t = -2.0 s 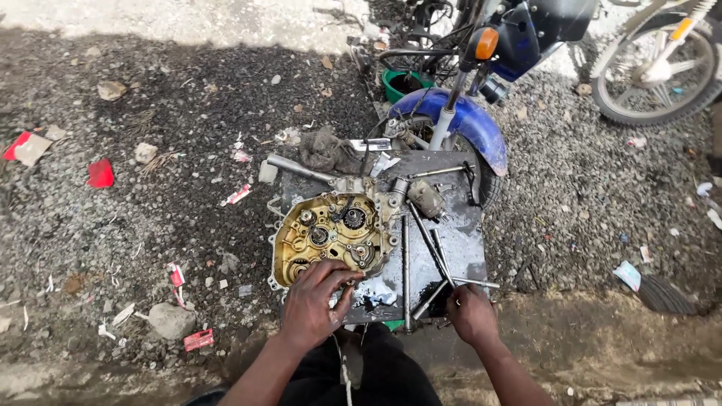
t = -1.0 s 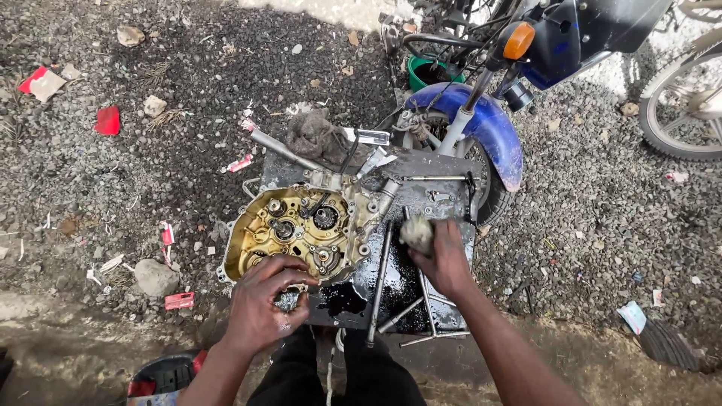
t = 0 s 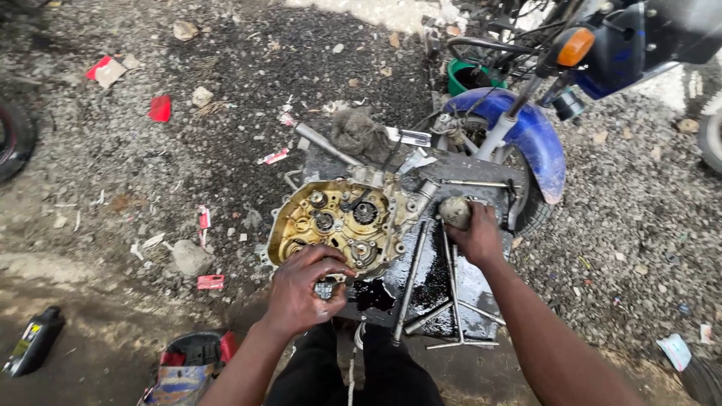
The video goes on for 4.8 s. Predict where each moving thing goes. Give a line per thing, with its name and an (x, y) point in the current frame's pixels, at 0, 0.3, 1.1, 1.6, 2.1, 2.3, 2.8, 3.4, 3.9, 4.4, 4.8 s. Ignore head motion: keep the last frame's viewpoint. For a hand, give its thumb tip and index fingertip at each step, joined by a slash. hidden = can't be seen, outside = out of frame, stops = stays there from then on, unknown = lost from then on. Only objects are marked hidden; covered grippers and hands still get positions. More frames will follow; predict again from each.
grey cylindrical starter motor: (456, 212) (457, 213) (451, 219) (451, 219) (451, 219) (455, 218) (454, 231) (476, 252) (467, 253) stops
left hand: (342, 284)/(350, 273) (343, 285)/(350, 275) (277, 247)/(283, 233) (297, 224)/(279, 202) (302, 226)/(280, 197) (310, 229)/(283, 197) (316, 231)/(288, 200) (314, 229)/(287, 199) (308, 230)/(282, 198) (299, 225)/(281, 193) (300, 225)/(280, 193)
right hand: (445, 229)/(469, 206) (446, 232)/(471, 206) (464, 239)/(484, 222) (397, 233)/(407, 222) (417, 251)/(427, 233) (457, 243)/(479, 225) (446, 254)/(467, 233) (460, 270)/(484, 255) (450, 272)/(483, 256) (498, 224)/(504, 229) (504, 225)/(504, 232)

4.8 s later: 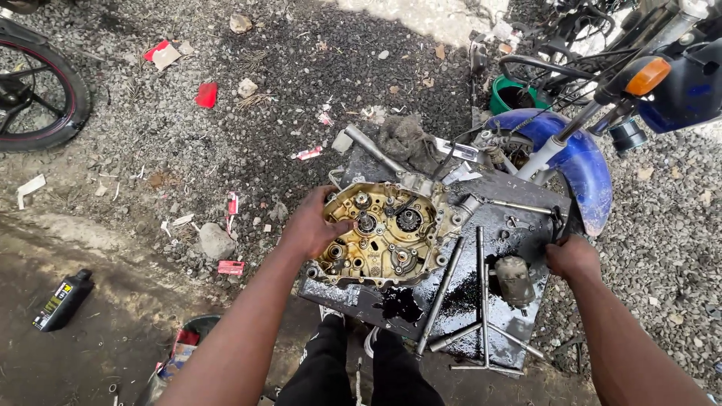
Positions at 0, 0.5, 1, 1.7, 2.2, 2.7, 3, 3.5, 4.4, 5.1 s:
gear shift shaft with flat arm: (535, 210) (566, 214) (410, 308) (365, 285) (380, 259) (335, 219) (335, 217) (398, 214) (361, 225) (350, 229)
left hand: (353, 225)/(334, 191) (353, 225)/(332, 190) (396, 329)/(406, 295) (368, 276)/(384, 288) (304, 235)/(317, 246) (321, 216)/(324, 225) (319, 229)/(327, 238) (306, 229)/(320, 235) (308, 229)/(318, 238) (334, 188)/(341, 179)
right hand: (551, 251)/(551, 258) (566, 264)/(561, 268) (431, 374)/(427, 378) (376, 339)/(412, 322) (380, 264)/(371, 265) (339, 211)/(341, 227) (338, 208)/(337, 224) (410, 195)/(394, 194) (368, 218)/(363, 213) (360, 225)/(358, 224)

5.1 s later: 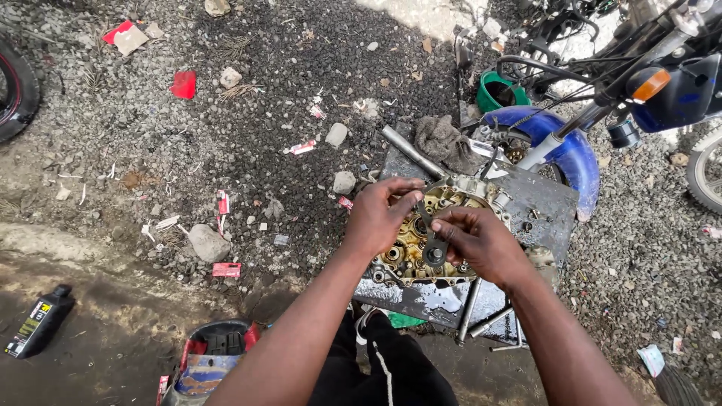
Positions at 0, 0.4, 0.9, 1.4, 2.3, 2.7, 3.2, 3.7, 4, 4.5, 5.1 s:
engine crankcase with golden interior: (435, 232) (435, 232) (435, 232) (435, 232) (435, 232) (435, 232) (435, 232) (435, 232) (448, 237) (439, 234) (444, 258)
gear shift shaft with flat arm: (430, 233) (426, 235) (424, 255) (422, 256) (422, 256) (420, 255) (422, 258) (431, 250) stops
left hand: (416, 196)/(419, 186) (412, 202)/(412, 194) (412, 226)/(417, 218) (408, 230)/(414, 221) (398, 225)/(399, 224) (403, 228)/(412, 222) (404, 230)/(413, 221) (403, 219)/(414, 209) (404, 211)/(393, 189) (382, 218)/(380, 233) (393, 236)/(362, 231)
right hand: (441, 229)/(432, 227) (440, 245)/(441, 247) (436, 261)/(433, 262) (429, 263)/(429, 263) (430, 265)/(431, 262) (432, 266)/(435, 264) (453, 268)/(449, 260) (511, 265)/(502, 272) (542, 229)/(528, 241) (517, 204)/(509, 219) (535, 235)/(518, 244)

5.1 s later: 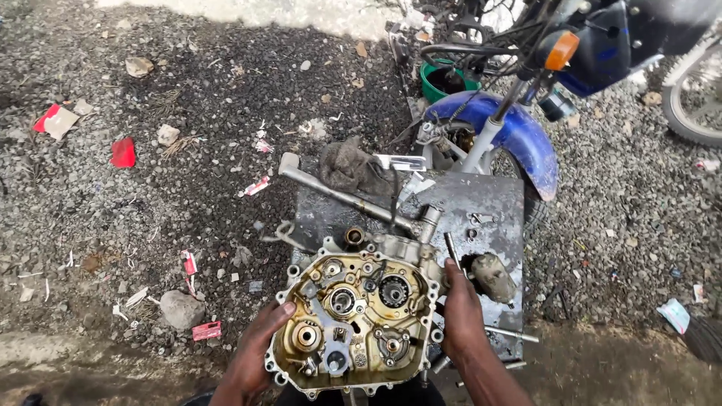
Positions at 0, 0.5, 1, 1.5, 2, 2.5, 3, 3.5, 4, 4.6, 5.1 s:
engine crankcase with golden interior: (355, 316) (473, 291) (488, 277) (468, 264) (468, 260) (462, 260) (471, 278) (473, 273) (468, 273) (470, 280) (468, 274)
gear shift shaft with flat arm: (331, 334) (331, 334) (331, 334) (331, 334) (331, 334) (331, 334) (429, 273) (434, 259) (436, 259) (435, 266) (335, 214)
left hand: (288, 307)/(274, 295) (439, 280)/(417, 212) (468, 269)/(461, 195) (435, 240)/(439, 190) (419, 238)/(439, 186) (427, 239)/(443, 183) (443, 258)/(479, 199) (455, 253)/(485, 199) (460, 248)/(483, 204) (468, 261)/(491, 212) (456, 248)/(484, 200)
right hand: (453, 263)/(449, 269) (567, 302)/(521, 283) (551, 300)/(520, 278) (542, 314)/(511, 285) (530, 301)/(509, 292) (501, 347)/(503, 356) (423, 279)/(439, 271) (434, 274)/(445, 272) (436, 272)/(444, 275) (437, 279)/(446, 281) (449, 308)/(448, 305)

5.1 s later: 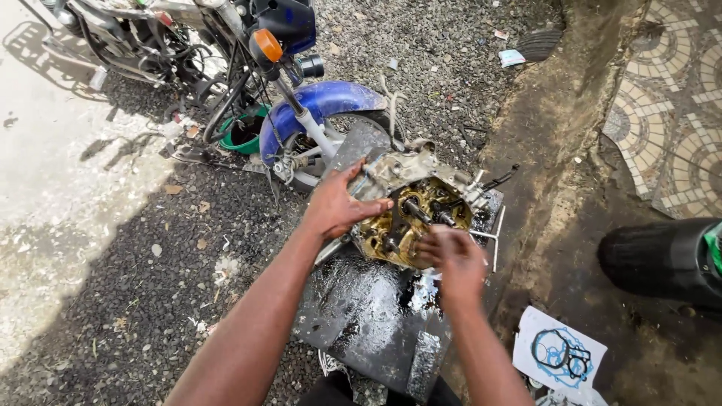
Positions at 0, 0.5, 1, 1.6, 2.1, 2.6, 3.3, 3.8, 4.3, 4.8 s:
engine crankcase with golden interior: (415, 206) (420, 208) (377, 253) (318, 283) (329, 283) (339, 278) (350, 268) (356, 262) stops
gear shift shaft with flat arm: (395, 228) (395, 228) (395, 228) (395, 228) (395, 228) (395, 228) (307, 290) (306, 287) (308, 285) (313, 286)
left hand: (391, 206)/(362, 164) (397, 209)/(365, 158) (326, 260)/(335, 192) (258, 283)/(288, 219) (274, 283)/(293, 218) (282, 272)/(298, 216) (276, 203)/(293, 224) (292, 201)/(299, 211) (304, 203)/(316, 212) (301, 201)/(309, 207)
right hand: (437, 232)/(435, 232) (505, 177)/(488, 196) (482, 270)/(455, 250) (412, 311)/(400, 284) (416, 302)/(413, 281) (420, 286)/(416, 278) (310, 303)/(322, 296) (315, 298)/(320, 293) (318, 296)/(326, 293) (321, 298)/(326, 297)

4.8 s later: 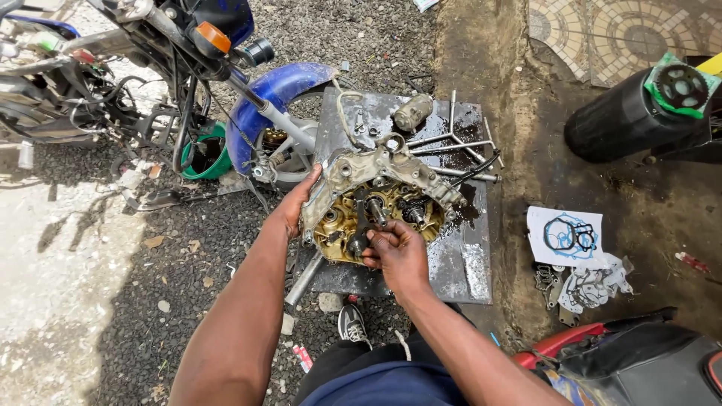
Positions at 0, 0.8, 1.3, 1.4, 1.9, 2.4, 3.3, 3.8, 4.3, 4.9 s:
left hand: (307, 172)/(312, 180) (309, 173)/(313, 183) (306, 174)/(312, 183) (306, 173)/(312, 183) (306, 173)/(312, 183) (305, 172)/(312, 181) (308, 169)/(312, 177) (304, 166)/(314, 180) (248, 229)/(270, 232) (244, 382)/(245, 397)
right hand: (372, 234)/(376, 231) (373, 236)/(377, 232) (384, 230)/(388, 209) (354, 229)/(366, 192) (353, 232)/(347, 194) (344, 242)/(344, 200) (351, 272)/(353, 237) (362, 269)/(367, 230) (363, 284)/(366, 240) (347, 283)/(348, 237)

